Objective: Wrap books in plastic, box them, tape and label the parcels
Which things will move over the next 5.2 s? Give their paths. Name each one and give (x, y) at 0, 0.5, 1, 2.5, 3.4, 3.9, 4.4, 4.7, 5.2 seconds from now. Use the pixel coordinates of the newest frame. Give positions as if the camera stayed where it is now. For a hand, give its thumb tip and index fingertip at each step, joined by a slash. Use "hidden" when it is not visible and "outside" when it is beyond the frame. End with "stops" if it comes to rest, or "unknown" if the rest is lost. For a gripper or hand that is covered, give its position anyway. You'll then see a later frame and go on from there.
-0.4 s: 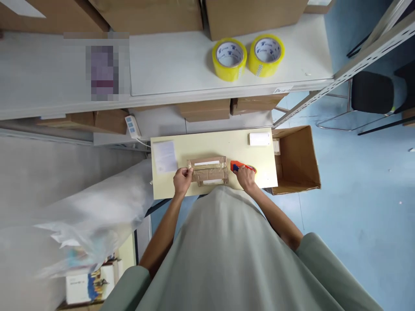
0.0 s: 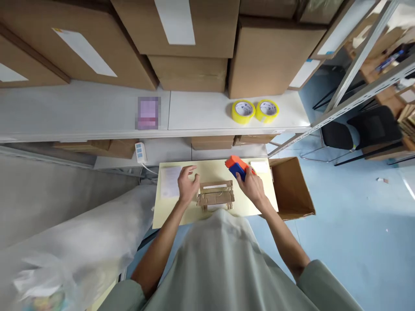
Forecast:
small cardboard box with white label: (216, 195) (216, 195) (216, 195) (219, 175) (219, 181) (218, 181) (218, 181) (217, 182) (218, 186)
orange and blue tape dispenser: (238, 168) (196, 109) (201, 114) stops
left hand: (195, 174)/(197, 168) (183, 133)/(186, 128) (185, 171)/(186, 168) (202, 194)/(204, 191) (202, 182)/(199, 179) (200, 188)/(199, 187) (214, 190)/(213, 178) (212, 193)/(217, 184) (217, 203)/(217, 203)
right hand: (239, 173)/(243, 170) (203, 119)/(205, 110) (214, 140)/(213, 131) (237, 187)/(236, 188) (235, 180)/(235, 181) (234, 186)/(234, 189) (230, 179)/(226, 175) (228, 183)/(225, 177) (238, 182)/(237, 179)

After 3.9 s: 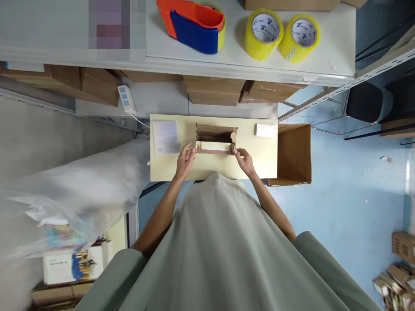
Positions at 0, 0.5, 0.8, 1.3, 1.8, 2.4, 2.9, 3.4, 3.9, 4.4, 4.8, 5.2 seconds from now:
white book wrapped in plastic: (165, 136) (165, 136) (165, 136) (165, 136) (165, 136) (165, 136) (165, 136) (166, 139) (148, 137) (173, 162) (200, 161) (219, 136)
left hand: (195, 147)/(194, 146) (211, 150)/(210, 137) (208, 153)/(215, 145) (213, 165)/(213, 164) (209, 157)/(213, 158) (212, 158)/(215, 155) (161, 150)/(161, 144) (160, 150)/(160, 143) (155, 146)/(155, 143) (169, 149)/(172, 137) (197, 157)/(201, 157) (206, 143)/(204, 139)
right hand: (234, 149)/(234, 152) (230, 141)/(226, 136) (227, 145)/(225, 138) (239, 145)/(238, 141) (233, 143)/(232, 143) (236, 143)/(236, 141) (174, 147)/(179, 145) (174, 144)/(177, 141) (161, 152)/(159, 150) (203, 167)/(196, 170) (225, 164)/(219, 167) (230, 143)/(231, 138)

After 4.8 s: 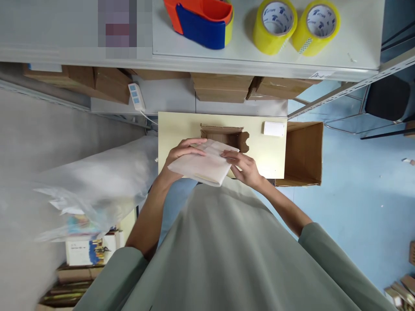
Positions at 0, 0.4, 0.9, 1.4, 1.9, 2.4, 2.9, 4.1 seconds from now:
small cardboard box with white label: (224, 138) (224, 138) (221, 147) (222, 143) (222, 142) (220, 144) (221, 138) (221, 146)
white book wrapped in plastic: (204, 162) (225, 136) (230, 142) (226, 144) (226, 140) (214, 138) (214, 138) hidden
left hand: (202, 157)/(206, 157) (211, 142)/(210, 138) (219, 142)/(224, 142) (220, 146)/(224, 146) (217, 146)/(223, 139) (210, 162)/(211, 148) (208, 140)/(198, 116) (201, 146)/(204, 144)
right hand: (230, 165)/(224, 167) (236, 142)/(237, 137) (245, 144)/(243, 137) (245, 145)/(243, 137) (243, 143)/(243, 132) (233, 142)/(229, 137) (242, 138)/(239, 137) (240, 146)/(238, 145)

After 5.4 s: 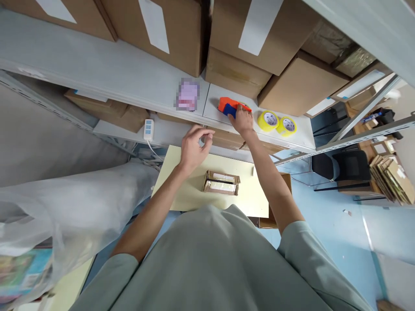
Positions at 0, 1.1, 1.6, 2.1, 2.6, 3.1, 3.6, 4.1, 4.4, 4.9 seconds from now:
orange and blue tape dispenser: (233, 109) (215, 178) (207, 188) (228, 189) (218, 178) (215, 178) (217, 181) (239, 185) stops
left hand: (209, 135)/(214, 133) (190, 171)/(193, 167) (193, 178)/(194, 183) (193, 180)/(191, 185) (206, 180)/(206, 182) (206, 187)/(205, 177) (213, 186)/(216, 179) (210, 189)/(212, 181) (209, 189)/(210, 180) (206, 179)/(203, 179)
right hand: (231, 113)/(237, 108) (210, 188)/(216, 179) (202, 192)/(217, 187) (223, 189)/(241, 192) (211, 176)/(230, 180) (209, 178)/(228, 180) (211, 181)/(229, 184) (234, 183)/(249, 186) (236, 185)/(248, 183) (237, 184)/(243, 182)

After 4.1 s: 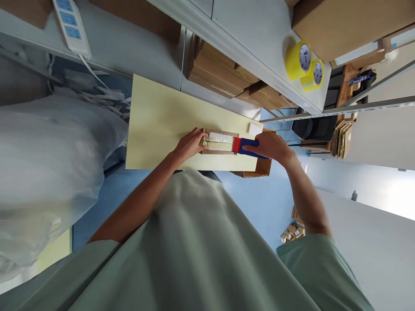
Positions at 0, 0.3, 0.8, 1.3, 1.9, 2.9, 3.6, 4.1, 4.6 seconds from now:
small cardboard box with white label: (219, 143) (218, 143) (218, 141) (219, 142) (221, 142) (221, 142) (202, 135) stops
orange and blue tape dispenser: (248, 148) (244, 145) (238, 143) (262, 145) (243, 147) (241, 139) (233, 149) (228, 157) (237, 166)
left hand: (205, 147)/(207, 138) (203, 147)/(204, 137) (199, 136)/(195, 134) (199, 134)/(197, 136) (201, 134)/(199, 138) (200, 136)/(198, 145) (176, 146)/(179, 145) (174, 153)/(178, 151) (231, 170)/(231, 165)
right hand: (242, 146)/(257, 150) (238, 145)/(248, 144) (237, 144)/(241, 141) (259, 146)/(263, 149) (240, 150)/(241, 152) (240, 137)/(240, 145) unknown

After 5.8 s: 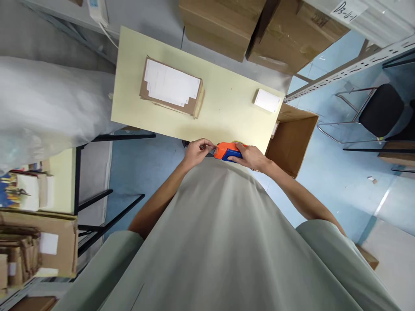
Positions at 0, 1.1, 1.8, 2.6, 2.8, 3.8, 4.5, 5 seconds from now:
small cardboard box with white label: (172, 87) (172, 87) (172, 87) (173, 93) (178, 94) hidden (175, 105) (171, 109)
orange and blue tape dispenser: (228, 152) (225, 126) (225, 132) (215, 131) (212, 132) (211, 115) (213, 138) (210, 124)
left hand: (214, 144)/(211, 147) (181, 113)/(180, 115) (177, 119)/(175, 117) (182, 108)/(181, 110) (183, 111)/(178, 113) unknown
right hand: (228, 157)/(233, 148) (221, 130)/(233, 124) (219, 136)/(228, 134) (211, 138)/(217, 132) (208, 139)/(212, 132) (215, 121)/(209, 115) (217, 142)/(212, 138) (214, 129)/(209, 126)

